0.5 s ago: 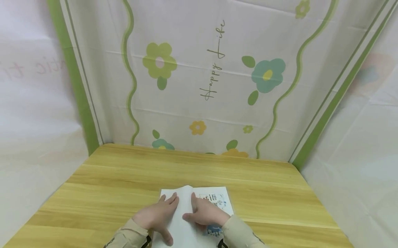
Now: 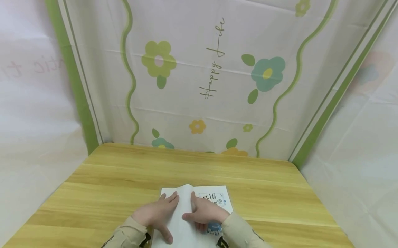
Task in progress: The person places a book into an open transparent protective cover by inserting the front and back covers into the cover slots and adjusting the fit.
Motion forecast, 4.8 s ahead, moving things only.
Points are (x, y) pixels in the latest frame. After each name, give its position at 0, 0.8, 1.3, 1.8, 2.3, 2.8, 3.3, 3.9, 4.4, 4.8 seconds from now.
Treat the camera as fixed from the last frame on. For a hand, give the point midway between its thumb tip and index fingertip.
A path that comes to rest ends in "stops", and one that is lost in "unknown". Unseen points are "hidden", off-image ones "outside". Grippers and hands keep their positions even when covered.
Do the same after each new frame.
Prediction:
left hand: (174, 221) (174, 221) (173, 221) (172, 221) (178, 210) unknown
right hand: (187, 207) (186, 208) (185, 208) (185, 211) (207, 206) (222, 198) (218, 200) (219, 201) stops

